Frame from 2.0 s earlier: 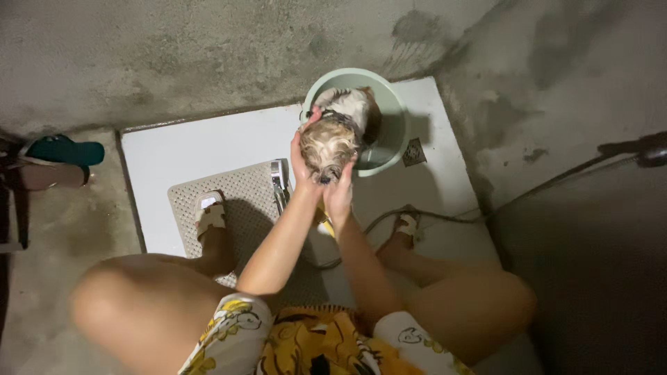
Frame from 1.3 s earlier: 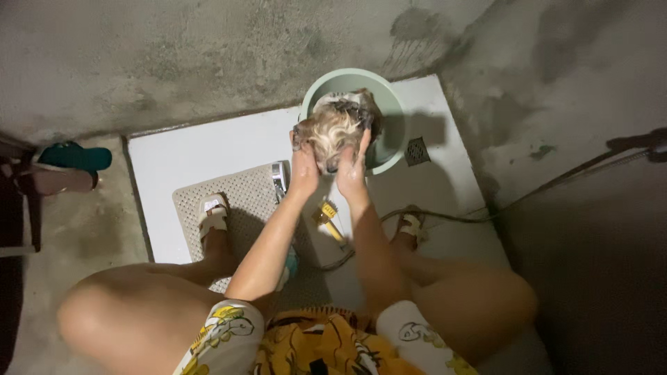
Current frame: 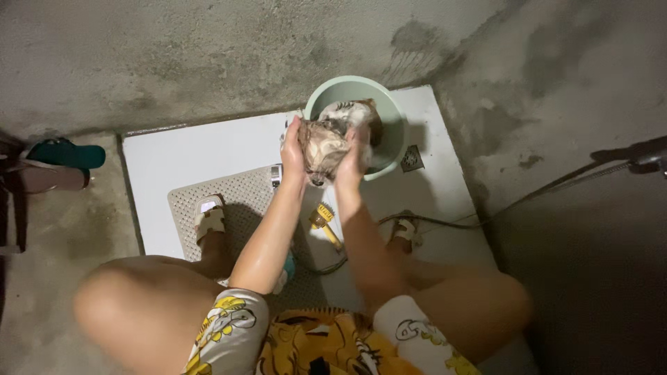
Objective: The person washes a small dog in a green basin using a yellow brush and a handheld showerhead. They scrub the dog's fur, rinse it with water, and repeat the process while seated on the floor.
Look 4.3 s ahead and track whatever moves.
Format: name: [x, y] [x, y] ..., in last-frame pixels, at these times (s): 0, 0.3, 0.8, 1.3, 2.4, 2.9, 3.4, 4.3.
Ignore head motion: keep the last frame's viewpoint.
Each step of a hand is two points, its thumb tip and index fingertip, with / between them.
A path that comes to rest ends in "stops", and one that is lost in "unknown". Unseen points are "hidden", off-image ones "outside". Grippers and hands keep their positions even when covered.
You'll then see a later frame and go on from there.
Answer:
small wet dog: [333, 138] [342, 138] [347, 121] [342, 122] [342, 122] [334, 149] [336, 138] [325, 130]
teal shampoo bottle with white pump: [286, 270] [286, 270] [286, 270] [286, 270] [286, 270] [286, 270] [286, 270] [279, 254]
left hand: [296, 117]/[312, 119] [313, 127]/[332, 122] [326, 142]/[323, 125] [313, 133]/[316, 113] [338, 121]/[325, 110] [324, 132]/[322, 125] [314, 216]/[303, 212] [297, 266]/[287, 269]
right hand: [362, 132]/[357, 127] [359, 150]/[338, 133] [367, 131]/[351, 118] [351, 150]/[358, 137] [348, 122]/[363, 110] [336, 141]/[339, 127] [293, 132]/[301, 133] [285, 277]/[279, 263]

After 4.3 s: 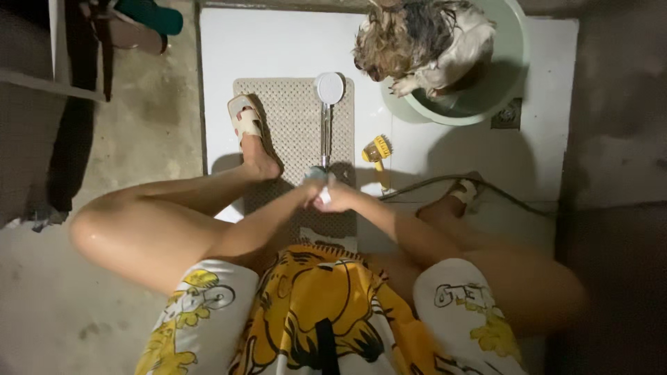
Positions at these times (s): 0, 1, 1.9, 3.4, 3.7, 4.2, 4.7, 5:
small wet dog: [422, 46] [422, 46] [422, 46] [383, 88] [396, 68] [405, 73] [420, 65] [415, 83]
teal shampoo bottle with white pump: [318, 182] [294, 99] [296, 122] [272, 127] stops
left hand: [335, 195]/[325, 194] [265, 95]/[279, 82] [257, 102]/[274, 87] [368, 46]/[388, 59] [370, 64]/[385, 67] [371, 53]/[397, 66] [375, 59]/[406, 72] [389, 66]/[420, 74]
right hand: [319, 203]/[317, 187] [291, 94]/[293, 94] [301, 101]/[302, 106] [351, 81]/[337, 71] [367, 77]/[355, 66] [347, 107]/[335, 109] [381, 84]/[376, 79] [365, 116]/[367, 90]

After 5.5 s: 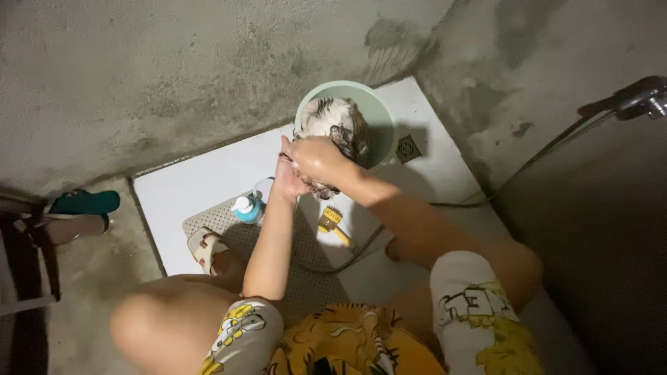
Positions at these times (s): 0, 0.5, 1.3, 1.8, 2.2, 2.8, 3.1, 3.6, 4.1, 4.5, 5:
left hand: [282, 137]/[317, 142] [306, 145]/[315, 140] [292, 135]/[325, 144] [320, 155]/[329, 157] [322, 151]/[320, 124] [322, 137]/[314, 139] [314, 147]/[318, 135] [304, 138]/[310, 136] [300, 149]/[329, 158] [320, 129]/[339, 127] [322, 135]/[322, 135]
right hand: [298, 161]/[296, 152] [298, 174]/[292, 169] [312, 181]/[311, 177] [344, 153]/[335, 126] [332, 154]/[342, 138] [349, 150]/[345, 144] [329, 157]/[331, 142] [333, 155]/[328, 147] [325, 137]/[326, 116] [318, 189]/[308, 152] [323, 187]/[315, 148]

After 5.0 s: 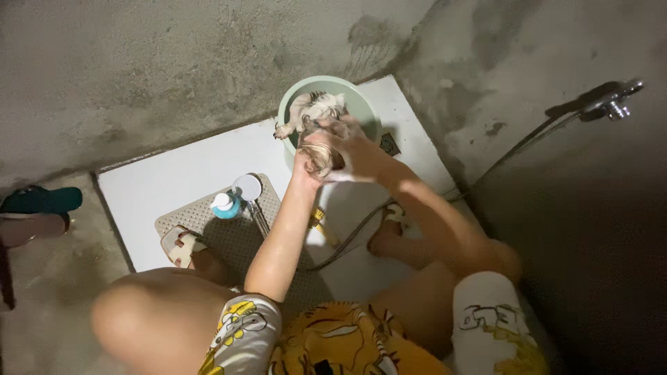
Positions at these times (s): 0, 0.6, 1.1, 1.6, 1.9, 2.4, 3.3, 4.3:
left hand: [317, 132]/[318, 130] [317, 127]/[325, 127] [312, 128]/[322, 139] [318, 132]/[316, 137] [314, 132]/[322, 136] [313, 133]/[328, 130] [301, 132]/[326, 132] [291, 139]/[320, 134]
right hand: [322, 180]/[314, 141] [314, 171]/[309, 136] [319, 177]/[310, 140] [317, 179]/[307, 141] [325, 172]/[310, 139] [324, 163]/[314, 139] [334, 154]/[314, 126] [325, 172]/[324, 160]

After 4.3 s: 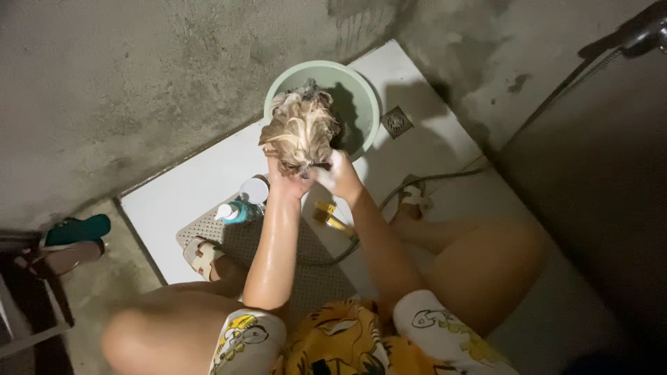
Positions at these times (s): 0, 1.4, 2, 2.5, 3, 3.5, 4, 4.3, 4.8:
left hand: [269, 137]/[300, 126] [276, 130]/[303, 125] [281, 129]/[311, 124] [288, 128]/[312, 123] [286, 126]/[308, 118] [283, 128]/[305, 119] [288, 128]/[309, 121] [298, 125]/[311, 121] [291, 129]/[315, 122]
right hand: [307, 167]/[305, 154] [303, 162]/[306, 151] [309, 167]/[308, 160] [315, 160]/[314, 163] [320, 160]/[319, 147] [311, 158]/[308, 141] [318, 167]/[312, 157] [332, 136]/[335, 143] [320, 146]/[337, 133]

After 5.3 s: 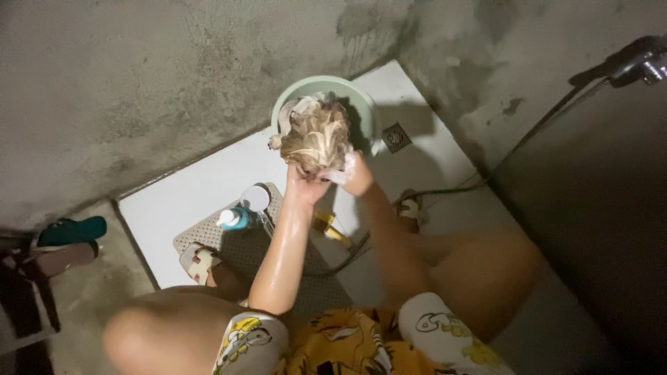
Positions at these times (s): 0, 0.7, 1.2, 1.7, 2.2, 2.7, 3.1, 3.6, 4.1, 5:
small wet dog: [315, 135] [310, 134] [312, 127] [308, 114] [311, 119] [305, 129] [306, 127] [306, 129] [304, 130] [310, 129]
left hand: [303, 139]/[321, 136] [294, 141]/[315, 136] [304, 133]/[321, 125] [304, 116]/[315, 110] [295, 116]/[319, 105] [299, 119]/[316, 108] [301, 121]/[313, 113] [301, 120]/[323, 112] [304, 128]/[325, 116] [303, 123]/[321, 110]
right hand: [320, 171]/[320, 155] [321, 169]/[317, 159] [304, 165]/[334, 115] [303, 122]/[340, 116] [337, 101]/[332, 89] [306, 119]/[296, 113] [305, 115]/[296, 112] [299, 119]/[299, 115] [306, 142]/[304, 132] [302, 118]/[301, 117]

